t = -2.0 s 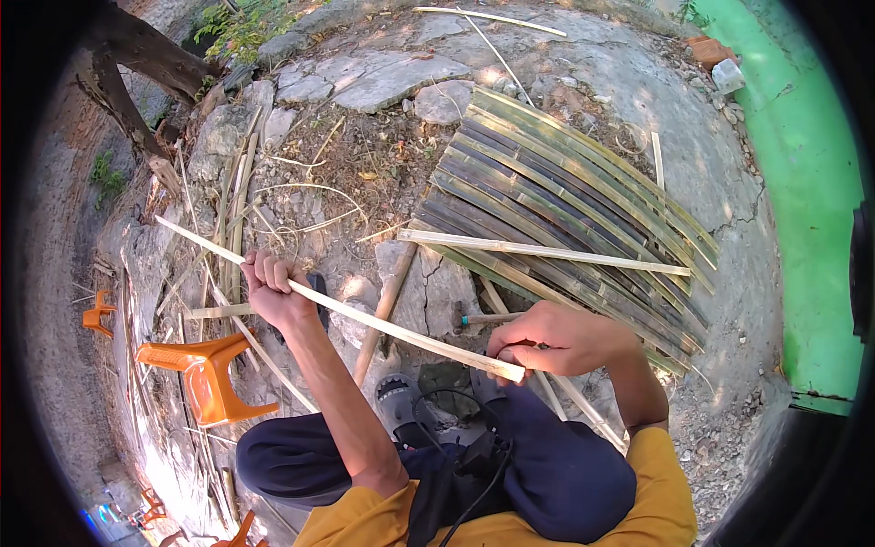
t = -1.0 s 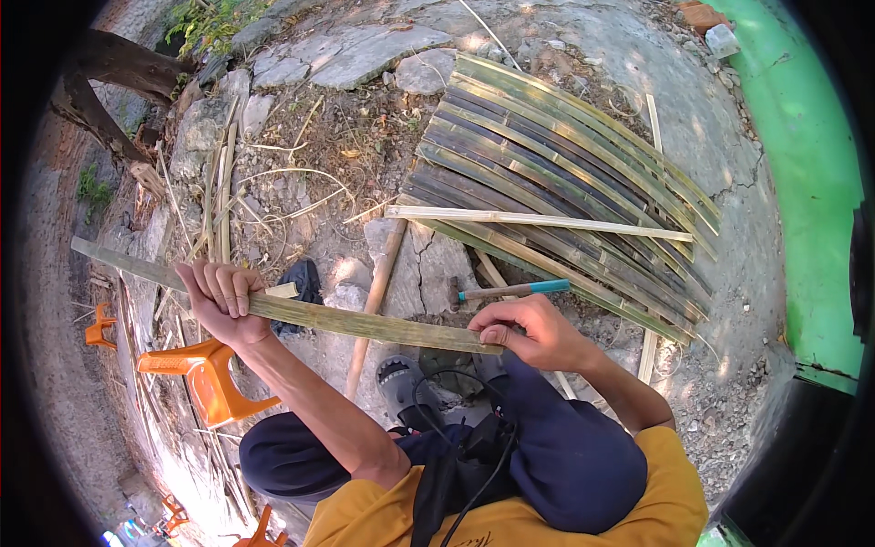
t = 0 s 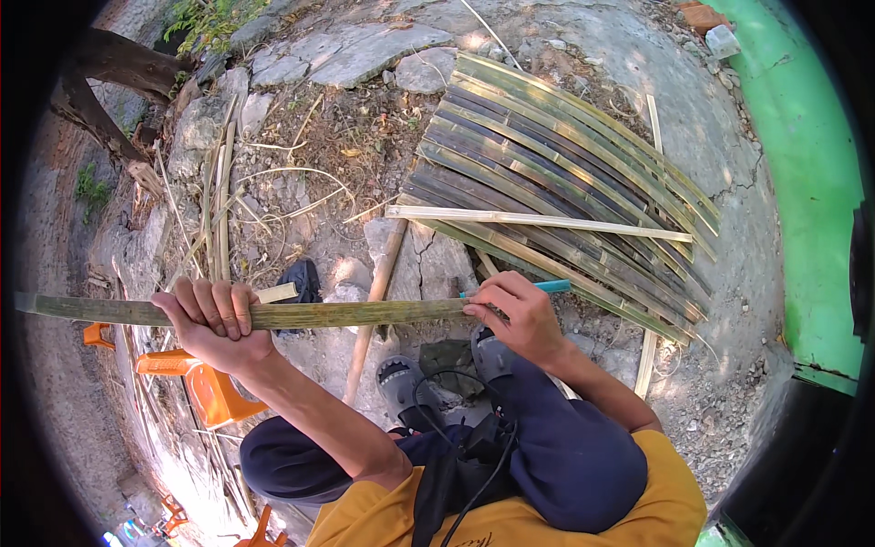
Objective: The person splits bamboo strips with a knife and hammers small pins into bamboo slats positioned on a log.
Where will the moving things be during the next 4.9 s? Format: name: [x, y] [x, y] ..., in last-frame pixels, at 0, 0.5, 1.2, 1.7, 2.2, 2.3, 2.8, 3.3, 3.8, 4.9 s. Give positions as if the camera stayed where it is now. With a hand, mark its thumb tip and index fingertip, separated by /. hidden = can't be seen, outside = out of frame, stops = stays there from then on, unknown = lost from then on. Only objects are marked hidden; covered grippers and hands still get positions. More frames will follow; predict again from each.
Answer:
bamboo slat, green outside and pale inside: [257, 316] [270, 324] [256, 310] [279, 318] [292, 345] [298, 353] [296, 358] [302, 372] [299, 369] [318, 384]
hammer with teal grip: [539, 287] [539, 287] [539, 287] [539, 287] [487, 280] [492, 287] [468, 308] [480, 313] [471, 310] [457, 293]
left hand: [152, 292]/[194, 320] [149, 311]/[203, 337] [249, 282]/[303, 311] [304, 277]/[343, 303] [315, 303]/[355, 320] [322, 305]/[362, 323] [311, 308]/[357, 319] [312, 321]/[357, 331] [303, 324]/[347, 334] [331, 321]/[366, 331]
right hand: [473, 307]/[480, 300] [468, 294]/[474, 293] [444, 280]/[449, 282] [455, 273]/[455, 270] [495, 304]/[495, 287] [497, 306]/[496, 292] [486, 327]/[482, 324] [495, 310]/[472, 315] [485, 301]/[467, 305] [488, 300]/[470, 301]

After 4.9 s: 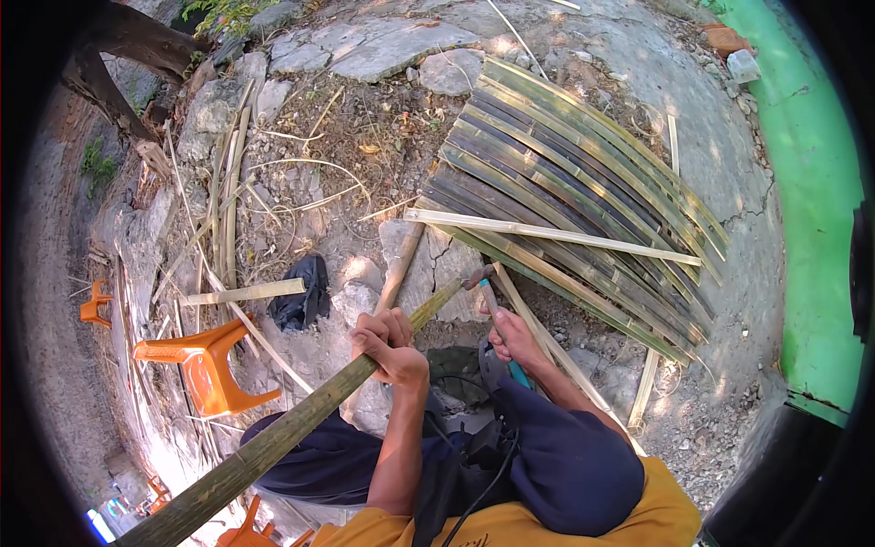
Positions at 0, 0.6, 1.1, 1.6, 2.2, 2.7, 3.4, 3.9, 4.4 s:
bamboo slat, green outside and pale inside: [332, 392] [342, 390] [305, 375] [306, 380] [300, 372] [299, 366] [294, 360] [284, 343] [296, 354]
hammer with teal grip: [498, 319] [492, 310] [537, 309] [501, 335] [502, 330] [503, 330] [527, 298] [506, 331] [503, 322]
left hand: [350, 330]/[384, 340] [358, 329]/[391, 339] [323, 325]/[360, 335] [329, 322]/[366, 332] [315, 320]/[354, 332] [314, 316]/[353, 329] [311, 309]/[347, 325] [297, 298]/[334, 315] [314, 301]/[352, 320]
right hand: [499, 310]/[481, 309] [489, 310]/[481, 302] [529, 304]/[527, 308] [505, 321]/[491, 331] [501, 310]/[484, 324] [503, 312]/[487, 323] [529, 284]/[513, 291] [507, 315]/[492, 327] [504, 303]/[490, 316]

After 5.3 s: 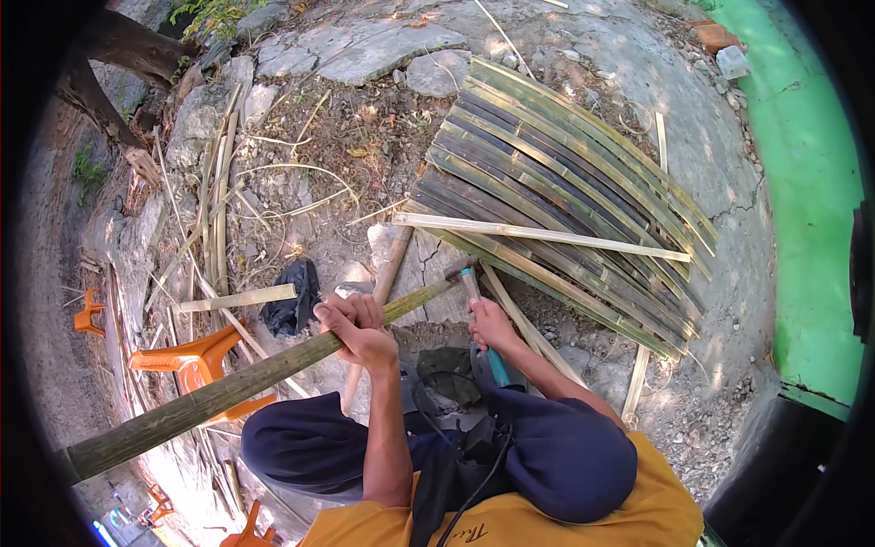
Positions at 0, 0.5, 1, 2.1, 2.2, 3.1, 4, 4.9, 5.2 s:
bamboo slat, green outside and pale inside: [298, 357] [295, 364] [329, 384] [301, 375] [307, 384] [406, 409] [392, 415] [316, 420] [303, 408]
hammer with teal grip: [479, 310] [487, 309] [486, 319] [486, 313] [486, 312] [482, 322] [472, 293] [512, 297] [488, 306]
left hand: [310, 307]/[348, 323] [313, 313]/[348, 324] [343, 325]/[378, 334] [317, 326]/[349, 333] [326, 333]/[355, 338] [405, 417]/[405, 407] [420, 416]/[407, 387] [311, 370]/[340, 386] [302, 361]/[330, 374]
right hand: [469, 292]/[465, 306] [486, 312]/[489, 306] [482, 323]/[490, 320] [486, 314]/[485, 318] [487, 314]/[487, 318] [481, 323]/[485, 324] [446, 302]/[463, 293] [501, 294]/[495, 299] [485, 304]/[490, 310]

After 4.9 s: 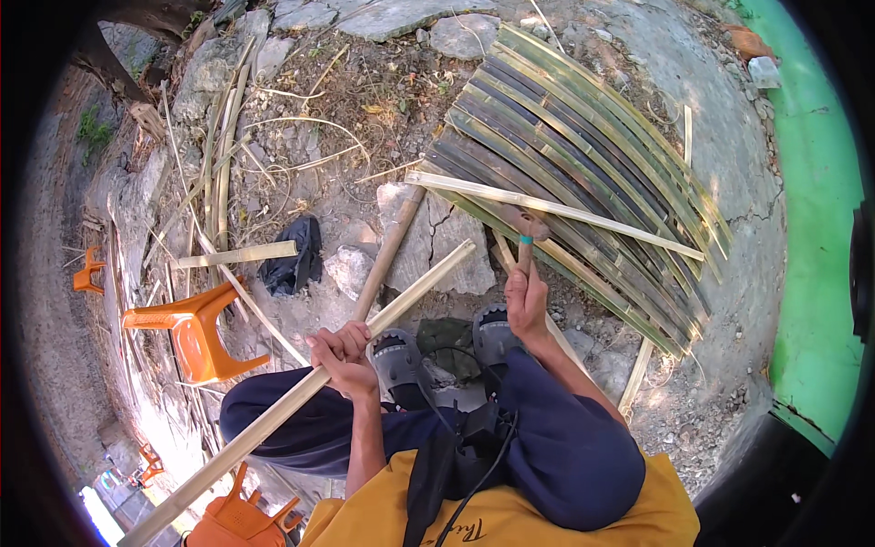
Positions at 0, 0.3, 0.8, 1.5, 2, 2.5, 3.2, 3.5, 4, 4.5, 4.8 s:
bamboo slat, green outside and pale inside: [308, 387] [295, 374] [282, 364] [337, 387] [418, 417] [401, 421] [380, 420] [345, 408] [291, 387] [298, 399] [300, 398]
hammer with teal grip: [524, 273] [496, 280] [488, 281] [526, 274] [493, 299] [493, 294] [488, 288] [484, 290] [487, 286] [482, 287] [484, 295]
left hand: [306, 334]/[335, 353] [298, 323]/[326, 338] [289, 312]/[315, 323] [402, 386]/[383, 352] [473, 411]/[424, 402] [459, 410]/[409, 405] [437, 400]/[396, 402] [375, 375]/[377, 385] [289, 354]/[326, 371] [305, 364]/[335, 376] [309, 367]/[338, 378]
right hand: [512, 269]/[506, 274] [494, 278]/[498, 284] [488, 282]/[491, 284] [520, 276]/[520, 280] [485, 297]/[490, 291] [486, 295]/[491, 291] [485, 293]/[494, 290] [485, 293]/[492, 291] [484, 288]/[491, 285] [477, 291]/[485, 284] [480, 294]/[487, 291]

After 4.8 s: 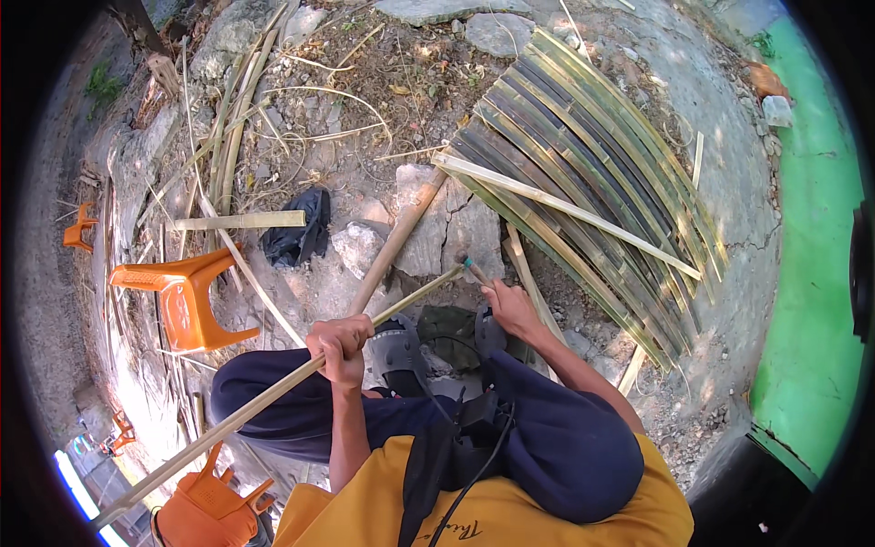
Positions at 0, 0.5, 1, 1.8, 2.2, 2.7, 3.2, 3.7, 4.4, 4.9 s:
bamboo slat, green outside and pale inside: [301, 373] [259, 347] [275, 322] [312, 361] [323, 358] [308, 365] [240, 351] [216, 371] [237, 347] [328, 309]
hammer with teal grip: [488, 284] [513, 271] [502, 276] [476, 275] stops
left hand: [317, 340]/[341, 355] [196, 341]/[243, 361] [148, 346]/[167, 374] [169, 324]/[178, 352] [157, 350]/[168, 380] [142, 399]/[169, 428] [131, 435]/[163, 449] [124, 435]/[152, 447] [183, 364]/[205, 367] [270, 308]/[301, 314]
right hand: [485, 283]/[491, 281] [506, 271]/[513, 264] [483, 270]/[483, 249] [514, 345]/[486, 323] [526, 326]/[473, 307] [523, 287]/[478, 275] [413, 319]/[414, 316] [410, 296]/[412, 291] [396, 153]/[383, 147] [498, 248]/[494, 233]

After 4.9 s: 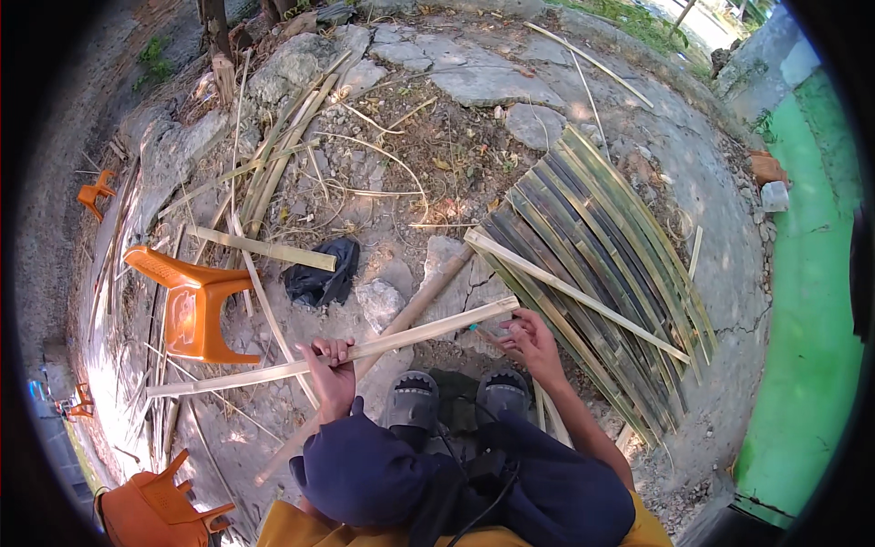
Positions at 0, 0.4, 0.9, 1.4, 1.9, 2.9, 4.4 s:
bamboo slat, green outside and pale inside: [349, 353] [321, 275] [345, 171] [381, 217] [393, 231] [392, 243] [392, 243]
hammer with teal grip: [492, 341] [492, 341] [492, 341] [492, 341] [492, 341] [482, 248] [484, 261]
bamboo slat with pale inner face: [580, 295] [580, 295] [583, 279] [562, 329] [561, 326] [559, 315] [559, 315]
left hand: [292, 338]/[321, 351] [341, 239]/[368, 268] [343, 210]/[334, 226] [377, 234]/[365, 239] [399, 247]/[392, 230] [421, 302]/[410, 301] [432, 307]/[412, 303]
right hand: [517, 324]/[514, 311] [561, 326]/[565, 316] [572, 273]/[573, 266] [554, 326]/[551, 324] [557, 332]/[558, 325] [511, 283]/[512, 278] [510, 282]/[519, 283]

